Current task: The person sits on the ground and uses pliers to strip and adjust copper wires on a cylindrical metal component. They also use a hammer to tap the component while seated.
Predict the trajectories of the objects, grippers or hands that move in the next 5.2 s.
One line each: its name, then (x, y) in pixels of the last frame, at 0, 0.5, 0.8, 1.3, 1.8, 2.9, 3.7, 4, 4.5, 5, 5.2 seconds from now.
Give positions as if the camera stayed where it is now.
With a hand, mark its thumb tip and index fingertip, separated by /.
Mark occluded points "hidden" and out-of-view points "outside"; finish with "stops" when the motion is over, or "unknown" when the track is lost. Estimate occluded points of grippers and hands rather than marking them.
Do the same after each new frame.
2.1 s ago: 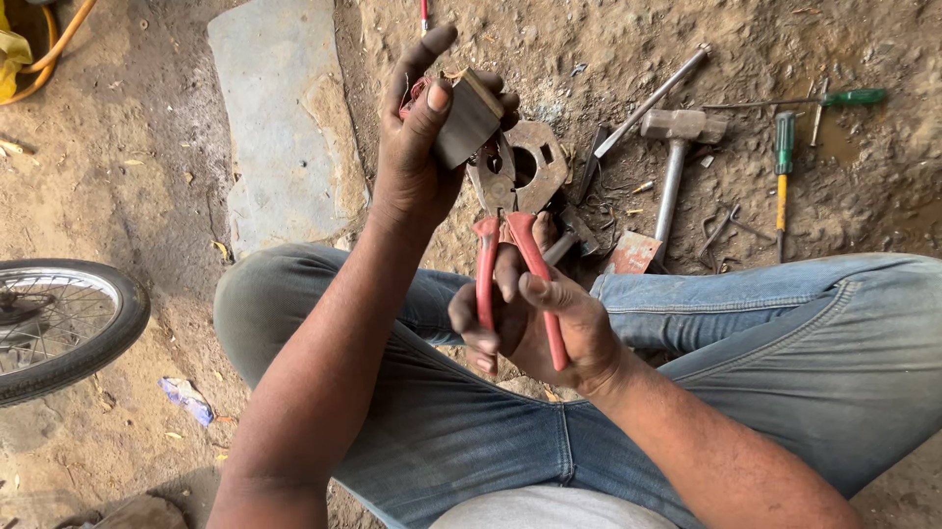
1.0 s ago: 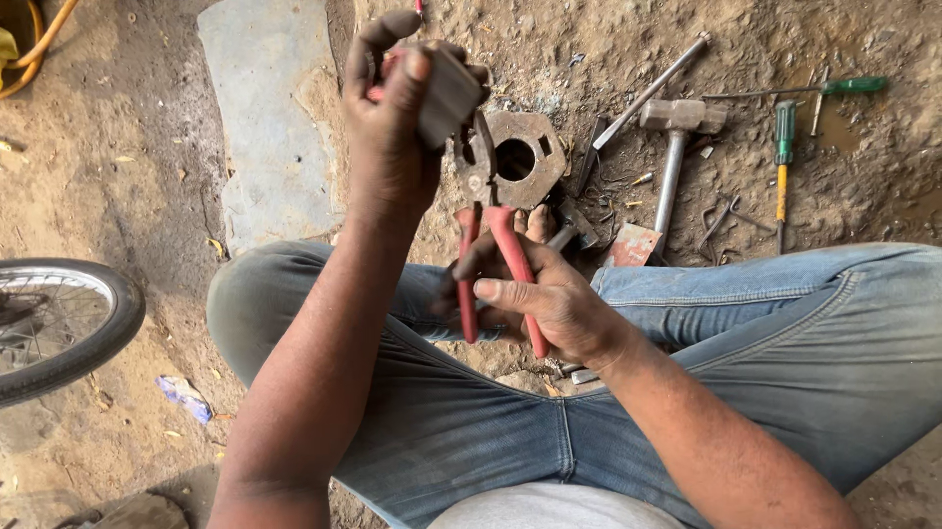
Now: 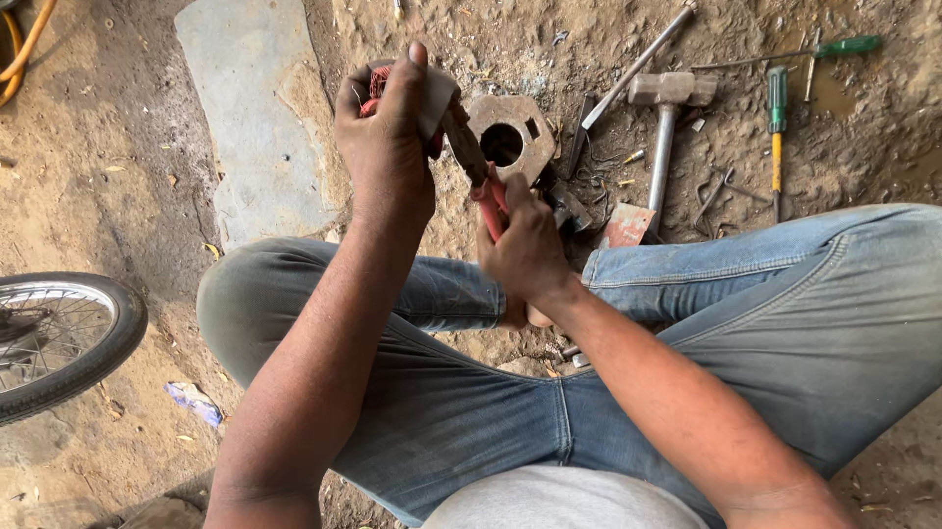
cylindrical metal stator with copper windings: (424, 97) (423, 86) (400, 83) (431, 86) (426, 103) (447, 95) (408, 77) (430, 86) (427, 92) (447, 81) (456, 77)
red-handled pliers: (481, 179) (485, 172) (481, 186) (492, 196) (480, 237) (494, 198) (480, 227) (487, 221) (507, 222) (508, 207) (514, 202)
left hand: (412, 59)/(397, 66) (405, 42)/(384, 38) (353, 36)/(374, 26) (396, 54)/(409, 20) (378, 85)/(429, 34) (417, 48)/(441, 47) (351, 39)/(393, 11) (388, 59)/(415, 21) (394, 58)/(429, 23) (424, 49)/(435, 16) (440, 49)/(444, 17)
right hand: (489, 215)/(492, 198) (494, 193)/(504, 168) (479, 250)/(486, 224) (495, 276)/(464, 205) (484, 351)/(432, 279) (487, 218)/(489, 202) (488, 304)/(453, 239) (502, 302)/(463, 230) (547, 283)/(490, 252) (512, 259)/(479, 229) (512, 258)/(489, 228)

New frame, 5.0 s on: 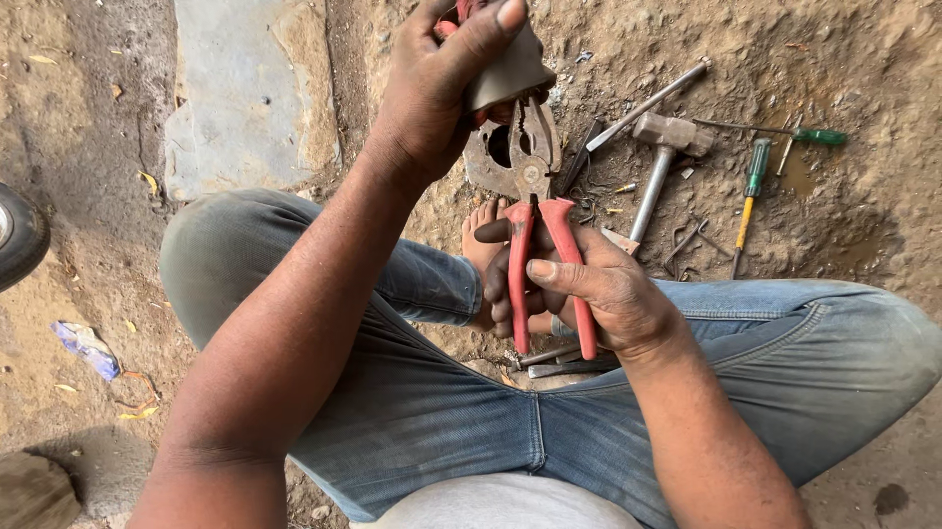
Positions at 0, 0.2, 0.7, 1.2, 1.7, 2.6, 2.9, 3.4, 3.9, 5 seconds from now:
cylindrical metal stator with copper windings: (508, 66) (517, 65) (493, 71) (495, 65) (495, 71) (600, 143) (599, 145) (543, 150) (526, 158) (528, 148)
red-handled pliers: (539, 210) (546, 205) (518, 191) (519, 206) (531, 201) (720, 140) (710, 138) (596, 165) (595, 176) (615, 216)
left hand: (505, 25)/outside (521, 31)/(515, 0) (494, 32)/(472, 29) (478, 21)/outside outside/(510, 29) (618, 208)/(642, 33) (613, 199)/(644, 34) (543, 186)/(541, 114) (516, 193)/(522, 128) (483, 155)/(534, 112)
right hand: (536, 264)/(497, 225) (536, 263)/(511, 227) (490, 218)/(501, 213) (496, 266)/(490, 231) (518, 253)/(520, 214) (651, 168)/(652, 121) (631, 176)/(644, 124) (549, 174)/(563, 188) (569, 188)/(571, 184) (634, 161)/(637, 165)

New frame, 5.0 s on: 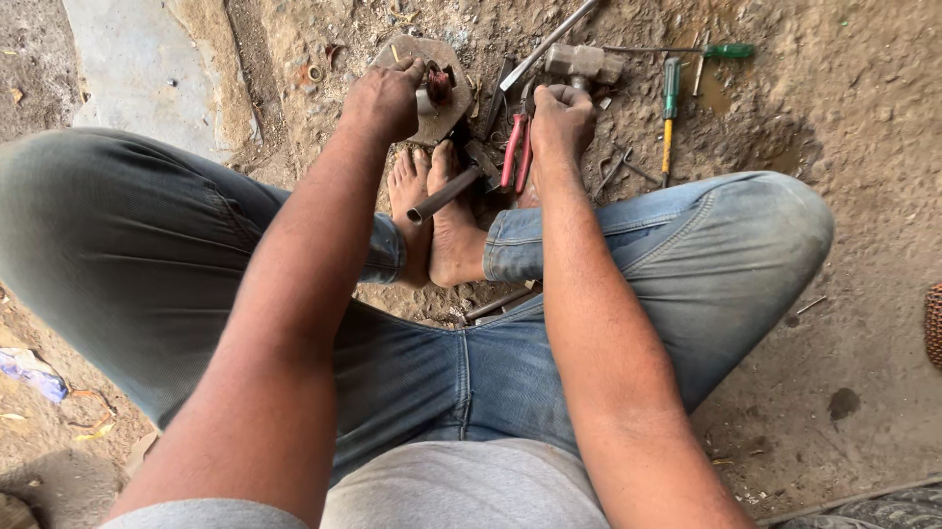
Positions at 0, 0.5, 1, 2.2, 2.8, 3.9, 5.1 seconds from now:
long steel chisel: (549, 41) (549, 41) (555, 33) outside (471, 32) (442, 20) (456, 35)
large hammer with steel pipe handle: (449, 191) (449, 191) (449, 191) (455, 190) (520, 133) (543, 95) (545, 98)
left hand: (385, 97)/(432, 47) (428, 85)/(433, 72) (446, 79)/(440, 66) outside (513, 7)/(491, 54) outside/(473, 11) (485, 20)/(478, 51)
right hand: (539, 86)/(543, 90) (553, 96)/(557, 100) (515, 61)/(530, 70) (450, 175)/(480, 161) (510, 118)/(511, 125) (523, 109)/(521, 119) (516, 104)/(515, 122)

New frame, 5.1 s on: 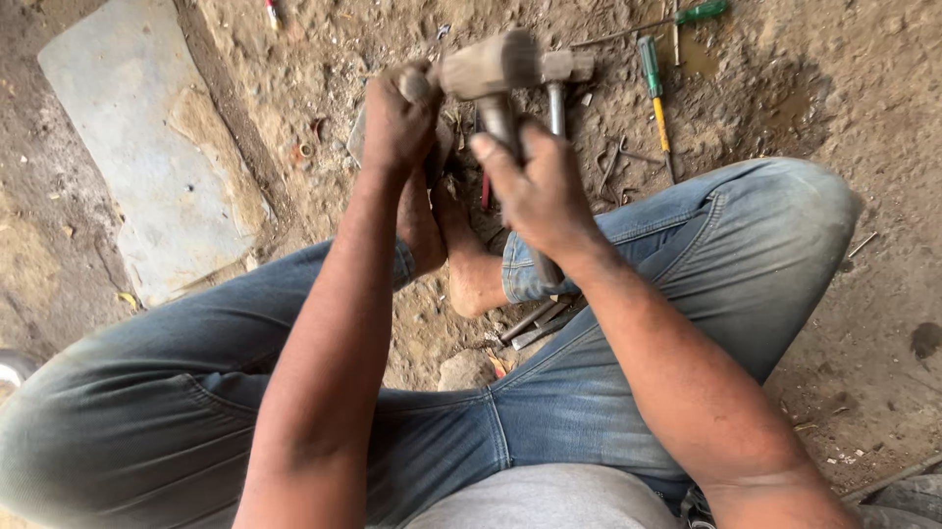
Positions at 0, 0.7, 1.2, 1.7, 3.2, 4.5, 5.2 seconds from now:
long steel chisel: (415, 88) (454, 110) (455, 133) (461, 116) (506, 73) (503, 117) (408, 65)
large hammer with steel pipe handle: (505, 140) (556, 119) (527, 166) (548, 146) (628, 113) (618, 145) (602, 132)
left hand: (440, 63)/(442, 92) (490, 85)/(483, 91) (520, 145)/(515, 113) (512, 108)/(497, 103) (546, 55)/(538, 79) (524, 118)/(521, 118) (453, 46)/(432, 93)
right hand: (484, 143)/(490, 156) (527, 135)/(537, 147) (504, 185)/(525, 204) (516, 157)/(523, 170) (603, 99)/(600, 117) (551, 146)/(556, 183) (563, 128)/(576, 142)

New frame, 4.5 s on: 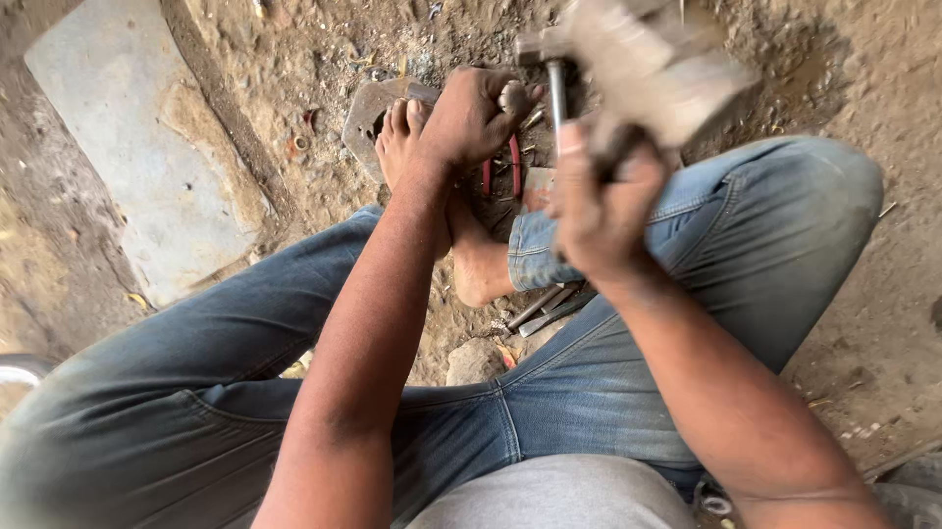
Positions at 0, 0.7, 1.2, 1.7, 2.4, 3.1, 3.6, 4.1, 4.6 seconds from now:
long steel chisel: (500, 97) (396, 45) (476, 90) (471, 85) (537, 69) (523, 76) (491, 71) (442, 66) (491, 110)
large hammer with steel pipe handle: (626, 125) (607, 110) (577, 119) (566, 119) (562, 143) (554, 143) (538, 138) (557, 116) (604, 82)
left hand: (523, 97)/(520, 96) (443, 21)/(423, 74) (498, 86)/(485, 114) outside/(451, 39) (435, 118)/(427, 109) (420, 81)/(397, 67) (459, 62)/(441, 50) outside/(449, 32) (558, 111)/(555, 92)
right hand: (552, 129)/(559, 168) (565, 108)/(579, 123) (530, 131)/(541, 144) (532, 95)/(547, 117) (539, 118)/(546, 125) (530, 126)/(529, 134) (513, 133)/(516, 130) (532, 98)/(533, 99) (580, 68)/(581, 76)

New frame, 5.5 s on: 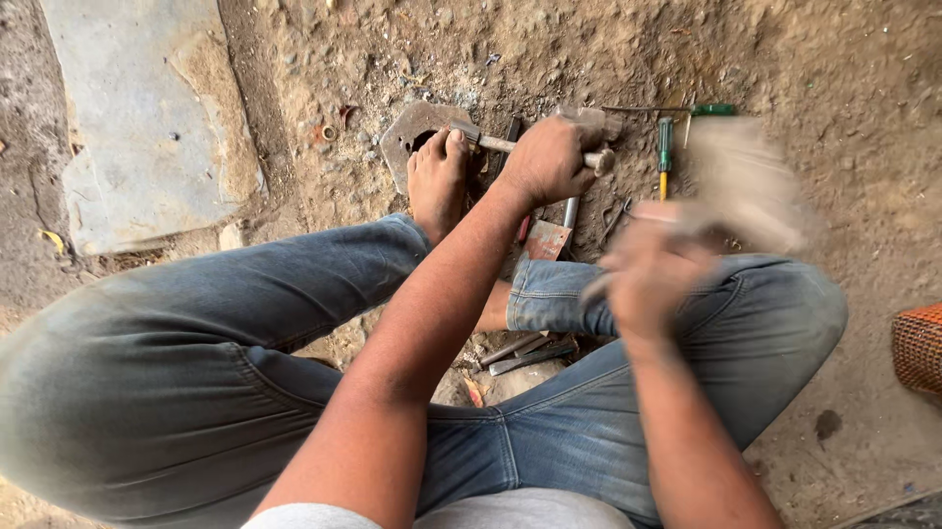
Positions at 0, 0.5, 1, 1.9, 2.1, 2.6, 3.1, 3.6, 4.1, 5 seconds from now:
long steel chisel: (539, 151) (552, 166) (531, 155) (541, 177) (531, 171) (530, 168) (528, 159) (521, 144) (519, 130) (476, 75)
large hammer with steel pipe handle: (684, 232) (751, 220) (692, 230) (689, 202) (696, 200) (704, 201) (620, 206) (643, 208) (636, 204) (671, 198)
left hand: (596, 162)/(602, 143) (605, 185)/(600, 175) (592, 162)/(580, 155) (597, 199)/(583, 190) (599, 182)/(568, 182) (599, 174)/(566, 176) (580, 164)/(566, 156) (569, 137)/(550, 139) (552, 121)/(530, 137) (498, 22)/(494, 59)
right hand: (645, 197)/(632, 216) (713, 202)/(715, 210) (666, 211)/(645, 241) (665, 185)/(659, 206) (670, 189)/(666, 208) (682, 186)/(678, 199) (597, 206)/(600, 214) (614, 207)/(612, 230) (610, 195)/(609, 210) (648, 186)/(642, 212)

